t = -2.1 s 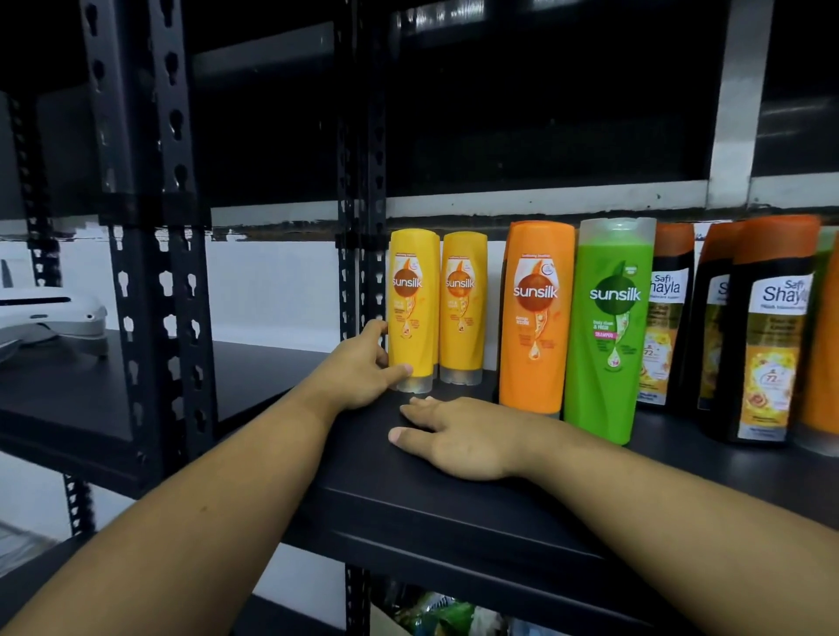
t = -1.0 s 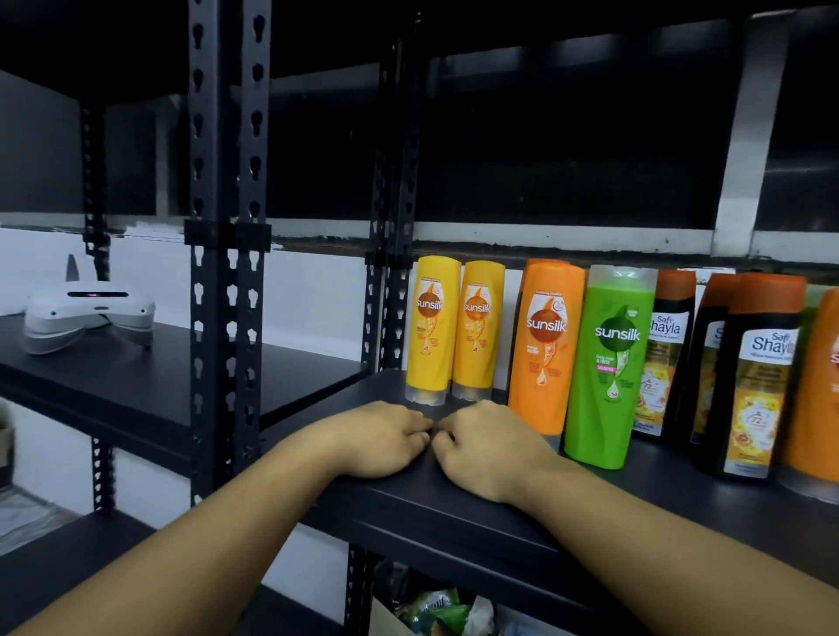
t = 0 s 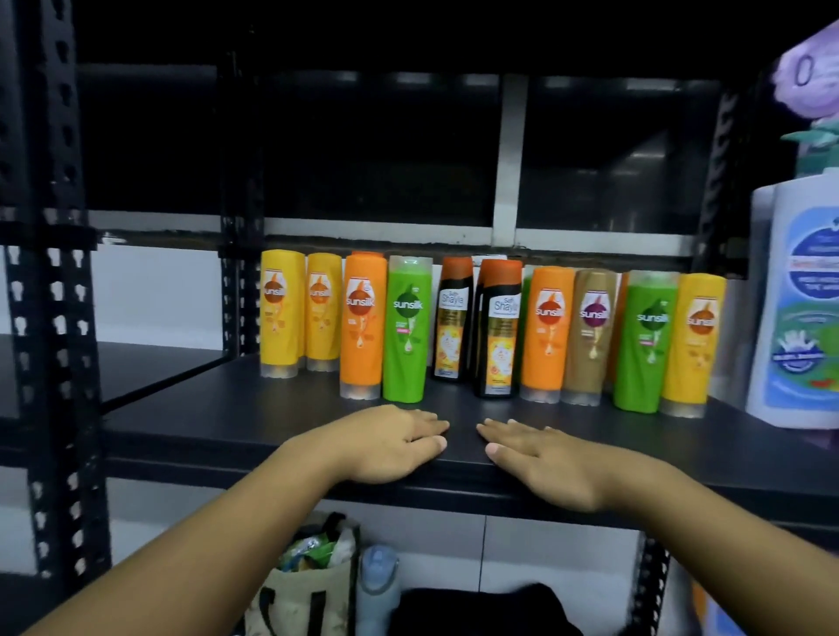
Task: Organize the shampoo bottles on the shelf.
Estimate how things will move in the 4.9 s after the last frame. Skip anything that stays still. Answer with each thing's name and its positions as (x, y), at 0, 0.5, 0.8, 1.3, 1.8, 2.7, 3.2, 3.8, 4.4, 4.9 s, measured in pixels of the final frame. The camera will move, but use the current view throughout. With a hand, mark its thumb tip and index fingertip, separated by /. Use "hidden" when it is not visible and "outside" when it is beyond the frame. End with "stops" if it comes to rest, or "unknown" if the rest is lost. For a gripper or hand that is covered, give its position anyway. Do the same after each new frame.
yellow Sunsilk bottle: (695, 345) (695, 345) (695, 345) (697, 344) (708, 347) (654, 361) (467, 350) (305, 332) (309, 314) (311, 312)
left hand: (444, 436)/(451, 417) (581, 437)/(577, 419) (622, 438)/(615, 418) (620, 435)/(610, 420) (620, 436)/(611, 419) (590, 434)/(584, 427) (419, 424)/(421, 413) (262, 392)/(265, 394) (274, 358)/(258, 317) (287, 356)/(271, 322)
right hand: (488, 443)/(473, 421) (592, 430)/(581, 413) (659, 399)/(656, 394) (684, 385)/(727, 370) (673, 385)/(710, 372) (625, 408)/(650, 379) (443, 405)/(462, 372) (284, 378)/(314, 354) (294, 362)/(318, 342) (300, 357)/(334, 324)

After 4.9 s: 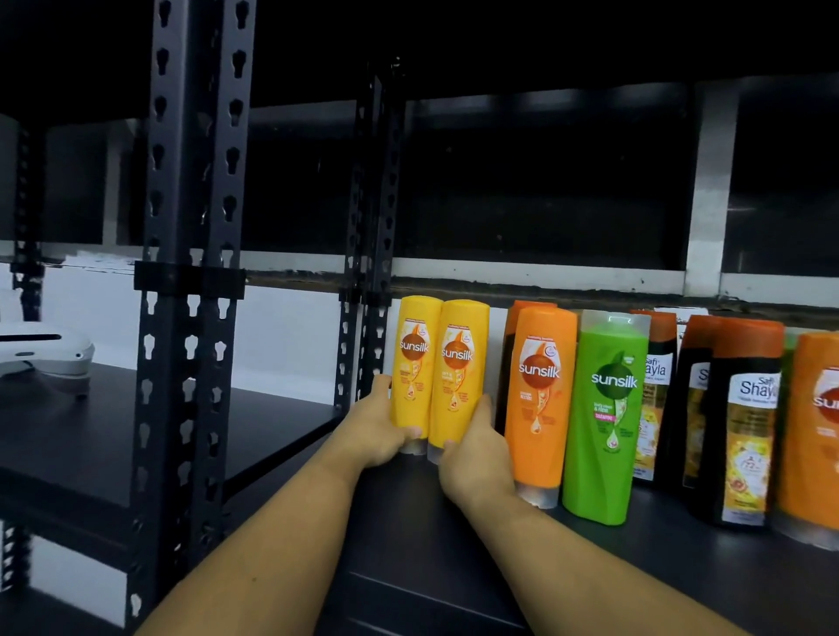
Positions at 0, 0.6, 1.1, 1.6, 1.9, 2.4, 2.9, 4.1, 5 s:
orange Sunsilk bottle: (540, 405) (540, 405) (540, 405) (542, 408) (539, 407) (609, 424) outside outside outside
green Sunsilk bottle: (606, 417) (606, 417) (606, 417) (607, 419) (602, 416) (673, 433) outside outside outside
black Safi Shayla bottle with orange cap: (510, 344) (510, 344) (510, 344) (510, 344) (510, 344) (510, 344) (510, 344) (510, 344) (529, 384)
gold Sunsilk bottle: hidden hidden hidden hidden hidden hidden (616, 409) (616, 409) (589, 401)
left hand: (420, 431)/(400, 383) (410, 440)/(397, 398) (448, 497)/(443, 459) (574, 449)/(531, 384) (563, 457)/(527, 403) (630, 493)/(601, 429) outside/(809, 466) (748, 598)/(685, 543) (555, 481)/(528, 455)
right hand: (440, 436)/(481, 393) (456, 447)/(476, 415) (467, 512)/(467, 475) (607, 471)/(646, 423) (593, 484)/(613, 428) (673, 491)/(690, 447) outside outside/(827, 606) (567, 458)/(590, 431)

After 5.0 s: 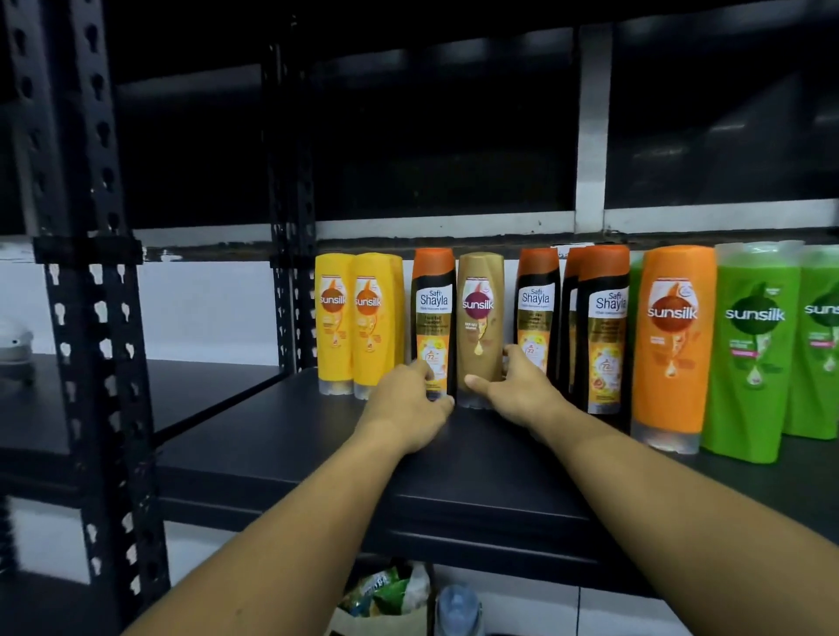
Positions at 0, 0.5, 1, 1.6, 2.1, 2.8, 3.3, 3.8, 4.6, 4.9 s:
black Safi Shayla bottle with orange cap: (433, 321) (436, 325) (441, 330) (498, 338) (554, 335) (567, 330) stops
gold Sunsilk bottle: (480, 329) (481, 330) (484, 331) (485, 331) (485, 331) (485, 331) (487, 329) (477, 330) (433, 327) (433, 327)
left hand: (450, 397)/(431, 380) (455, 359)/(426, 322) (457, 360)/(429, 317) (460, 366)/(479, 359) (457, 375)/(463, 385) (455, 374)/(461, 382) (460, 387)/(460, 394) (457, 413)/(447, 400) (429, 402)/(422, 386) (429, 402)/(423, 384)
right hand: (464, 378)/(488, 355) (470, 373)/(484, 348) (482, 380)/(490, 350) (474, 354)/(499, 325) (529, 362)/(589, 301) (499, 366)/(511, 327) (475, 384)/(501, 334) (469, 373)/(490, 356) (438, 378)/(448, 369) (440, 378)/(451, 370)

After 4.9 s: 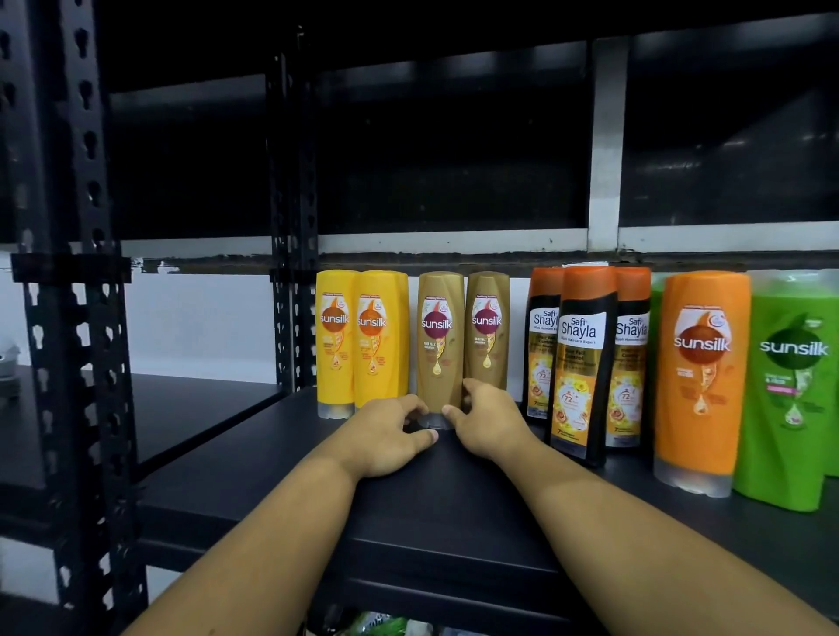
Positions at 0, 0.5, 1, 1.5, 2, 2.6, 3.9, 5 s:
orange Sunsilk bottle: (701, 383) (701, 383) (701, 383) (707, 381) (685, 382) stops
green Sunsilk bottle: (788, 389) (788, 389) (788, 389) (798, 387) (756, 377) stops
gold Sunsilk bottle: hidden hidden hidden hidden (785, 358) (777, 359) (789, 360) (801, 424)
left hand: (435, 431)/(428, 409) (435, 435)/(434, 427) (586, 495)/(572, 464) (724, 442)/(671, 414) (693, 478)/(654, 466) (715, 534)/(696, 502) (710, 529)/(686, 494) (679, 517)/(664, 497)
right hand: (446, 404)/(458, 394) (448, 429)/(461, 417) (614, 512)/(605, 481) (787, 442)/(810, 390) (790, 423)/(797, 399) (739, 414)/(771, 389) (751, 420)/(798, 388) (773, 504)/(782, 446)

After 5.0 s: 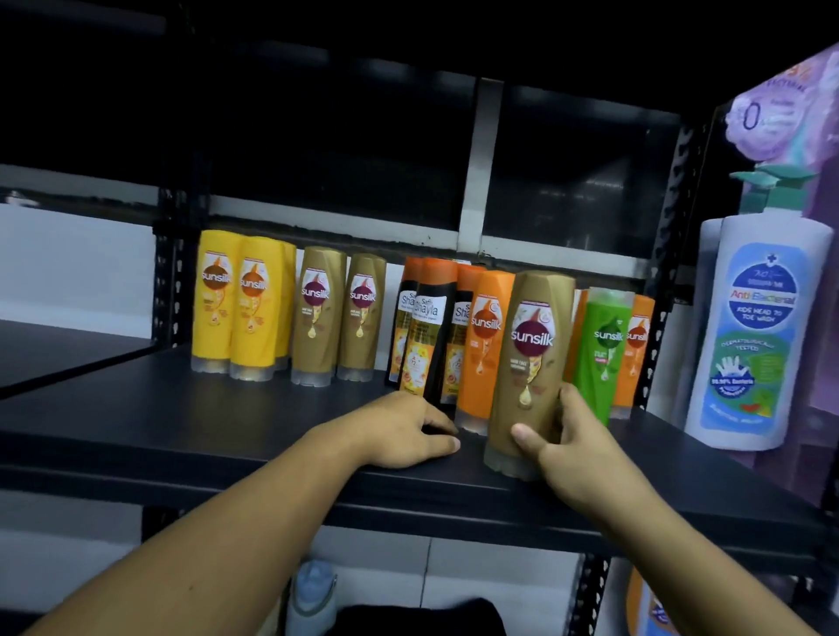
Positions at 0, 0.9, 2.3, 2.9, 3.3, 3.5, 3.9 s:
green Sunsilk bottle: (526, 349) (526, 349) (526, 349) (526, 349) (526, 349) (526, 349) (531, 330)
gold Sunsilk bottle: (528, 374) (361, 324) (355, 320) stops
left hand: (460, 440)/(460, 431) (313, 341)/(291, 308) (298, 346)/(299, 356) (316, 387)/(318, 393) (391, 375)/(388, 376) (435, 368)/(415, 325) (443, 388)/(421, 328)
right hand: (510, 427)/(525, 391) (352, 362)/(376, 347) (350, 366)/(368, 341) (343, 392)/(361, 374) (434, 384)/(427, 382) (487, 354)/(531, 334) (454, 385)/(542, 335)

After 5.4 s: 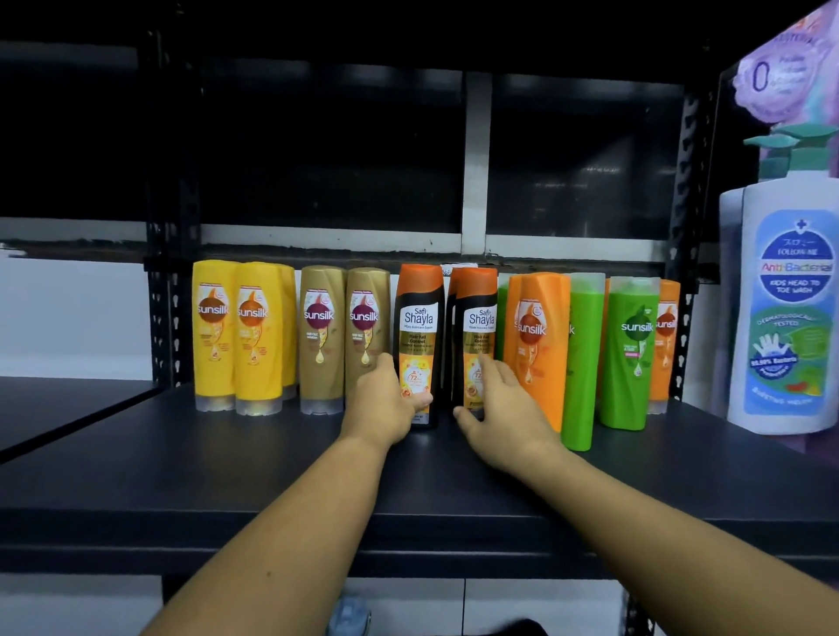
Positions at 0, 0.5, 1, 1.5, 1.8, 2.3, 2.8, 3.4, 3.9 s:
left hand: (427, 395)/(401, 375) (423, 390)/(395, 369) (430, 385)/(401, 361) (416, 395)/(397, 361) (415, 394)/(398, 363) (418, 392)/(398, 357) (421, 390)/(401, 369) (476, 416)/(469, 422) (579, 416)/(534, 366)
right hand: (457, 407)/(478, 353) (450, 393)/(497, 332) (465, 393)/(493, 359) (458, 392)/(486, 368) (464, 396)/(484, 371) (461, 391)/(481, 368) (462, 389)/(482, 368) (504, 425)/(498, 415) (569, 407)/(597, 365)

